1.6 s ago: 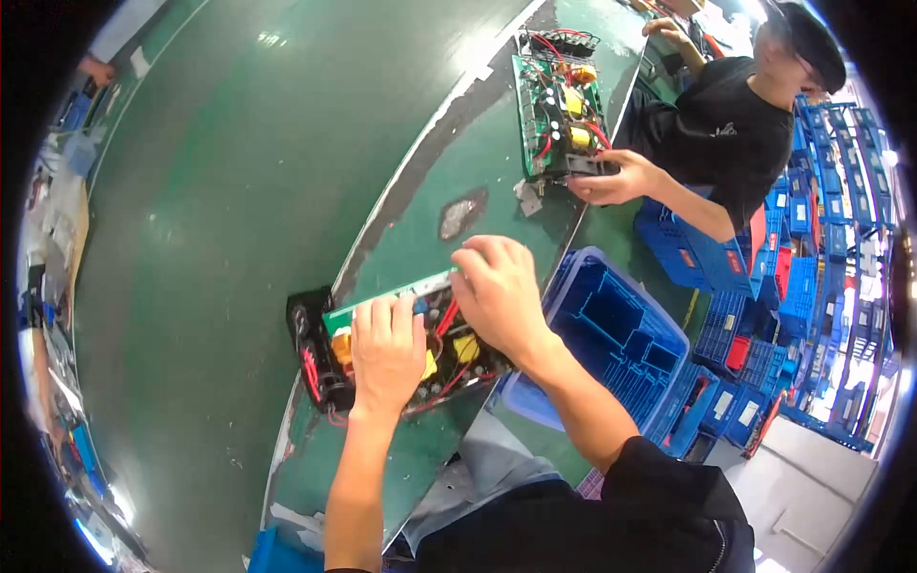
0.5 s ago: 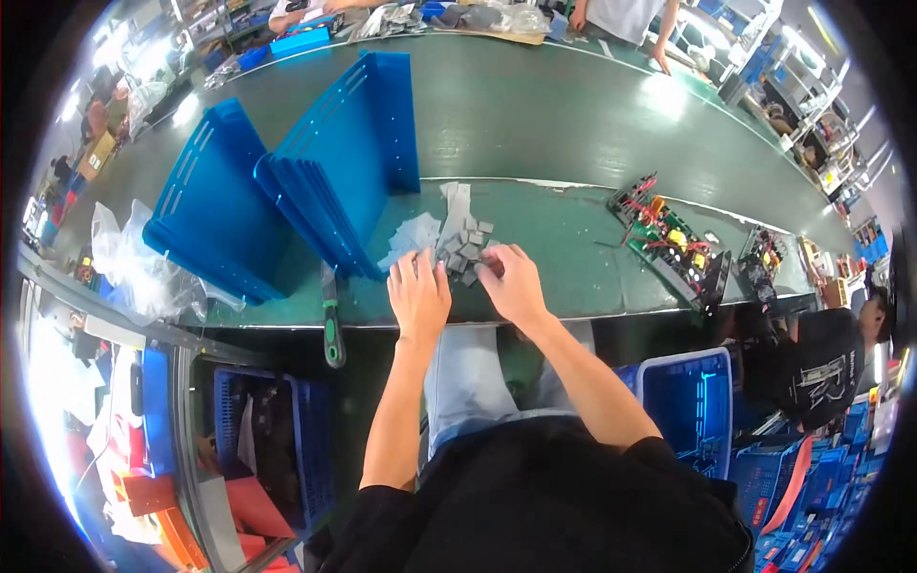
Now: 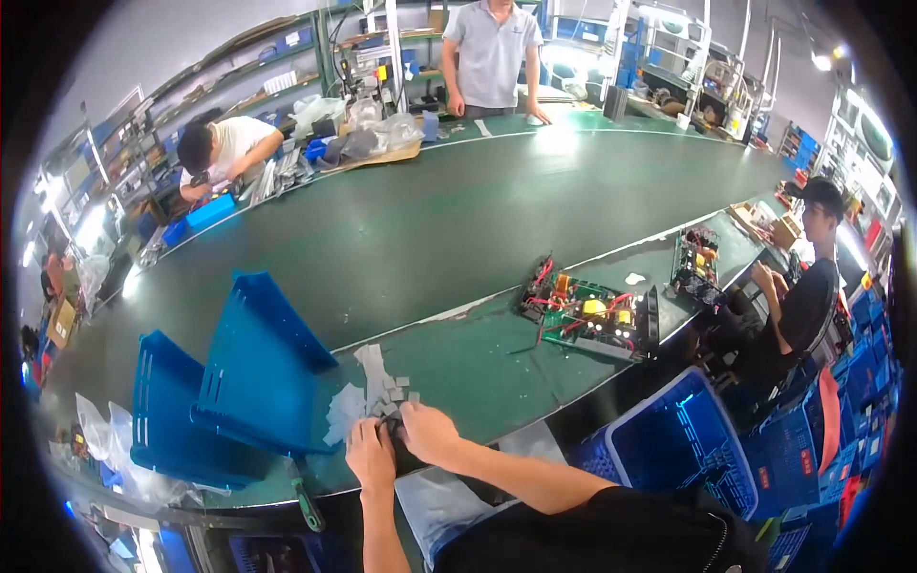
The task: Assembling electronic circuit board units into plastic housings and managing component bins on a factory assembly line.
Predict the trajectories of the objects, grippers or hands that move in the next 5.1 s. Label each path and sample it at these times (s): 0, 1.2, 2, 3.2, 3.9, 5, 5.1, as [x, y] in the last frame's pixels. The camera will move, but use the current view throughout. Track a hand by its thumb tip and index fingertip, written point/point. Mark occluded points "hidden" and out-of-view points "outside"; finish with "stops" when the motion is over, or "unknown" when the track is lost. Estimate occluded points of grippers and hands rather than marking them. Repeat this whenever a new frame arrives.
green circuit board assembly with black end panels: [590, 314] [586, 321] [537, 354] stops
small gray square pad: hidden hidden hidden [580, 353] [543, 319] hidden hidden
left hand: [386, 425]/[382, 421] [335, 421]/[329, 418] [368, 422]/[369, 419] [427, 434]/[431, 425] [441, 441]/[444, 429] [489, 416]/[492, 404] [499, 422]/[504, 410]
right hand: [404, 430]/[414, 415] [647, 324]/[649, 332] [609, 356]/[600, 359] [593, 347]/[584, 343] [560, 321]/[547, 316] [514, 423]/[496, 402] [515, 424]/[504, 410]

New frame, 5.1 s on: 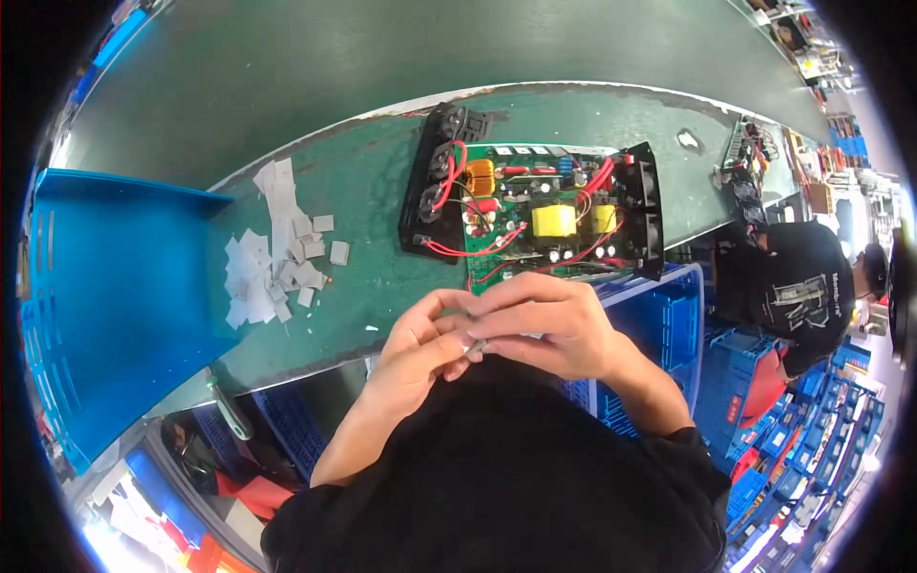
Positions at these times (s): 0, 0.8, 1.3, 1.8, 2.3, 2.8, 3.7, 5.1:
small gray square pad: [476, 347] [548, 153] [544, 153] hidden hidden hidden hidden hidden
small gray square pad: hidden hidden hidden hidden [337, 250] [391, 307] [532, 151] hidden
left hand: [469, 329]/[477, 298] [340, 317]/[338, 310] [338, 320]/[335, 314] [317, 306]/[306, 298] [320, 311]/[309, 299] [384, 302]/[388, 300] [345, 308]/[343, 303] [325, 327]/[321, 304]
right hand: [494, 344]/[481, 326] [565, 167]/[553, 152] [564, 169]/[550, 147] [348, 264]/[349, 245] [347, 252]/[356, 243] [435, 334]/[412, 308] [564, 166]/[542, 148] [342, 291]/[350, 280]

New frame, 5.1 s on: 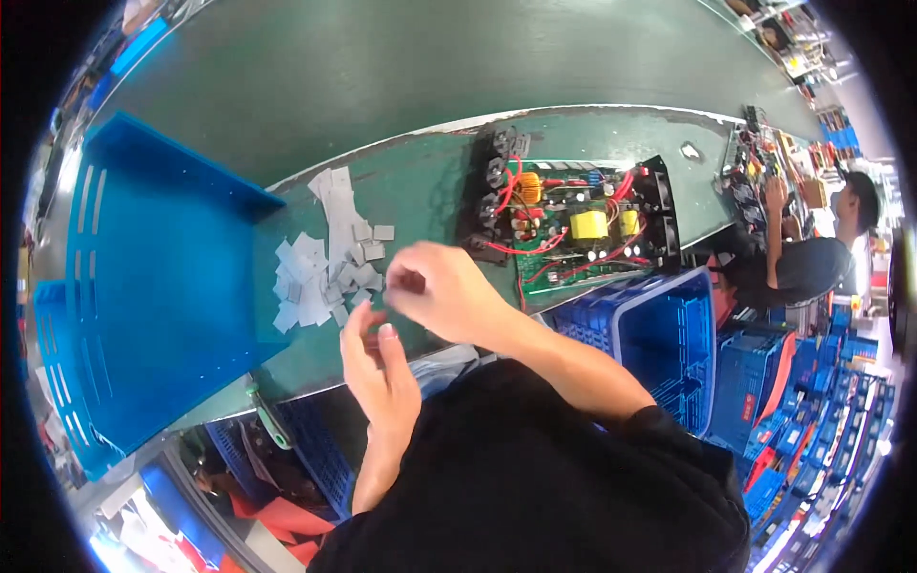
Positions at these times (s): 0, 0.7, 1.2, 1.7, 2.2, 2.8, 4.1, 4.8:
green circuit board assembly with black end panels: [579, 221] [579, 221] [579, 221] [579, 221] [579, 221] [579, 221] [563, 197] [564, 209]
blue U-shaped housing: [169, 272] [169, 272] [169, 272] [169, 272] [169, 272] [169, 272] [159, 279] [94, 160]
small gray square pad: [381, 302] [483, 310] [576, 204] [546, 170] hidden hidden hidden hidden
left hand: [383, 326]/[377, 306] [472, 312]/[477, 300] [479, 302]/[480, 290] [407, 333]/[404, 327] [413, 329]/[410, 323] [411, 330]/[410, 323] [197, 318]/[143, 373] unknown
right hand: [398, 294]/[405, 283] [491, 309]/[492, 295] [585, 212]/[582, 204] [556, 177]/[552, 169] [560, 188]/[553, 167] [566, 198]/[551, 163] [645, 213]/[643, 214] [661, 220]/[654, 222]

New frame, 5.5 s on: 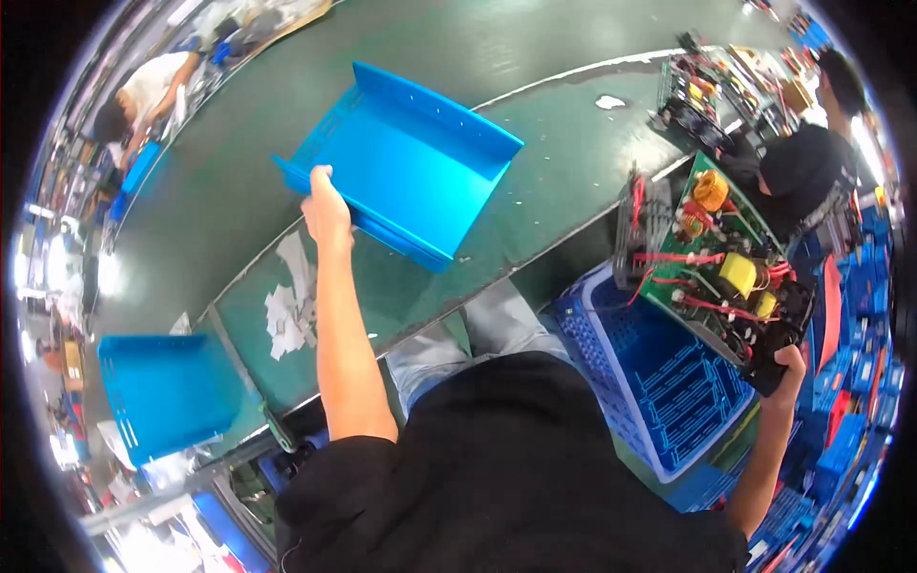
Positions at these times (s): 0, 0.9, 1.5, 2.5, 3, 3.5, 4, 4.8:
green circuit board assembly with black end panels: [724, 269] [606, 237] [602, 275] [603, 265] [613, 254] [589, 256] [612, 253] [613, 258]
blue U-shaped housing: [405, 169] [453, 158] stops
left hand: [327, 165]/[346, 185] [385, 144]/[443, 145] [446, 180]/[463, 189] [446, 206]/[457, 229] [467, 277]/[463, 285] [445, 267]/[435, 255] [423, 309]/[435, 305] [554, 263]/[519, 250]
right hand: [785, 348]/[772, 316] [701, 333]/[675, 290] [664, 355]/[649, 326] [667, 348]/[655, 312] [687, 347]/[680, 309] [694, 342]/[688, 295] stops

